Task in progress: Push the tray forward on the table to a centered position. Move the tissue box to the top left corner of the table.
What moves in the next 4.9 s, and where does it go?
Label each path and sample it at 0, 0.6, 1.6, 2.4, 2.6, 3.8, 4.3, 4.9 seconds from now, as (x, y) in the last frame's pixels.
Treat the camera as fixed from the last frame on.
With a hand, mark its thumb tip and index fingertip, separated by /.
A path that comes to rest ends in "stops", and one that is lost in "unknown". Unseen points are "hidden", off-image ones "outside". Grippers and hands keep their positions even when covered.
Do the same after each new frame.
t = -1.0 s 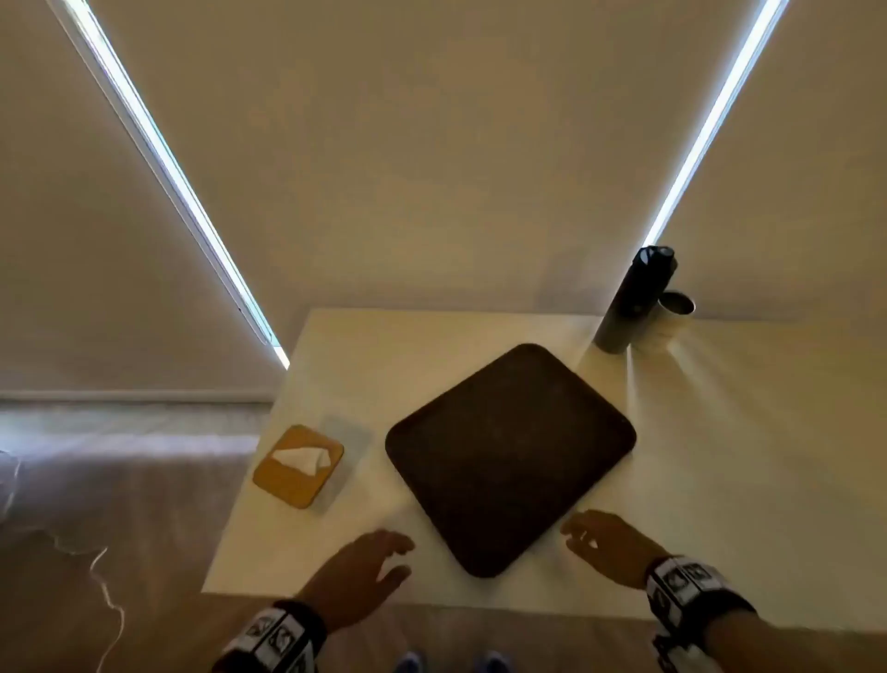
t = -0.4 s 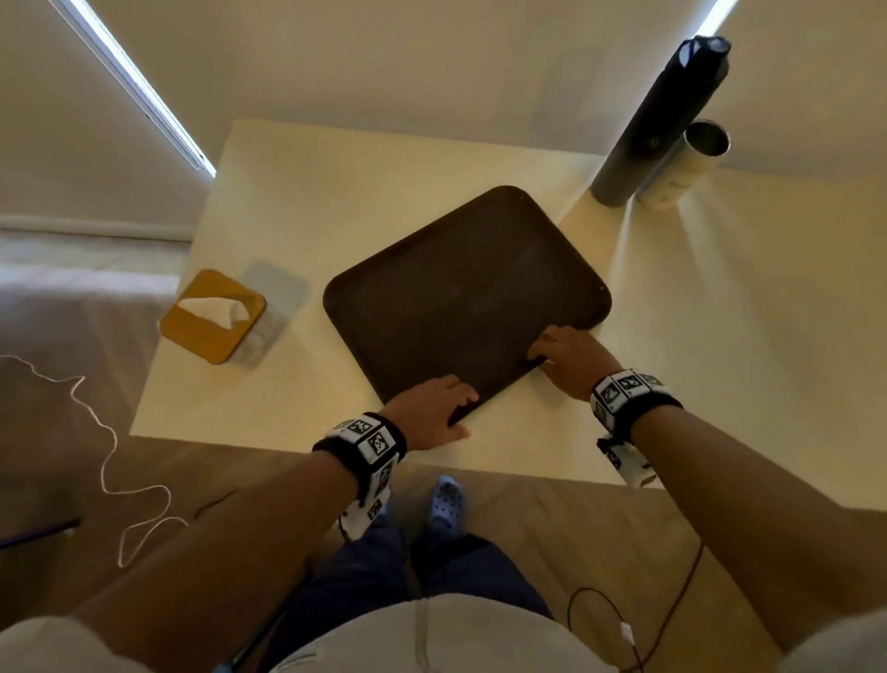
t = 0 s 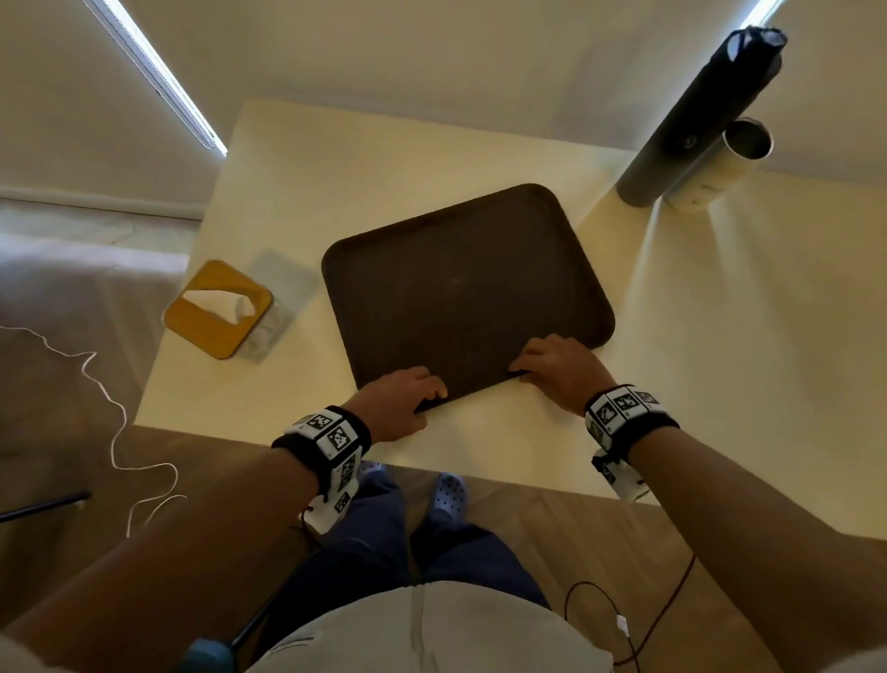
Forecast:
dark brown tray: (467, 296) (449, 218) (467, 211) stops
tissue box with wooden lid: (218, 308) (218, 308) (218, 308) (218, 308) (218, 308) (253, 186) (280, 117) (278, 123)
left hand: (425, 413)/(444, 393) (378, 293)/(392, 287) (394, 281)/(407, 276) (394, 284)/(400, 259) (329, 291)/(323, 253) (242, 227)/(212, 151) (272, 147)/(246, 84) (225, 104)/(241, 107)
right hand: (526, 379)/(516, 369) (466, 307)/(461, 298) (478, 295)/(475, 288) (454, 300)/(458, 276) (373, 306)/(375, 271) (260, 218)/(288, 173) (289, 146)/(321, 107) (248, 150)/(307, 123)

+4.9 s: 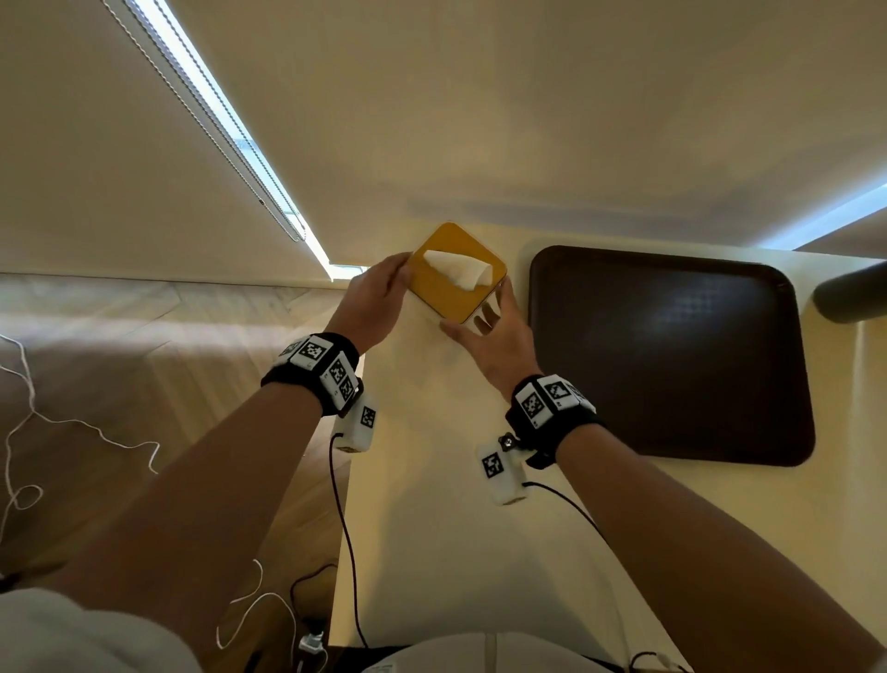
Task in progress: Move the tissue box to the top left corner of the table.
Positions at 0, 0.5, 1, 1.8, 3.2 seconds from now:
left hand: (407, 265)/(412, 257) (417, 289)/(418, 278) (417, 290)/(420, 277) (414, 291)/(417, 277) (414, 300)/(420, 297)
right hand: (443, 321)/(493, 273) (471, 313)/(496, 251) (463, 318)/(503, 253) (462, 318)/(503, 257) (475, 317)/(487, 274)

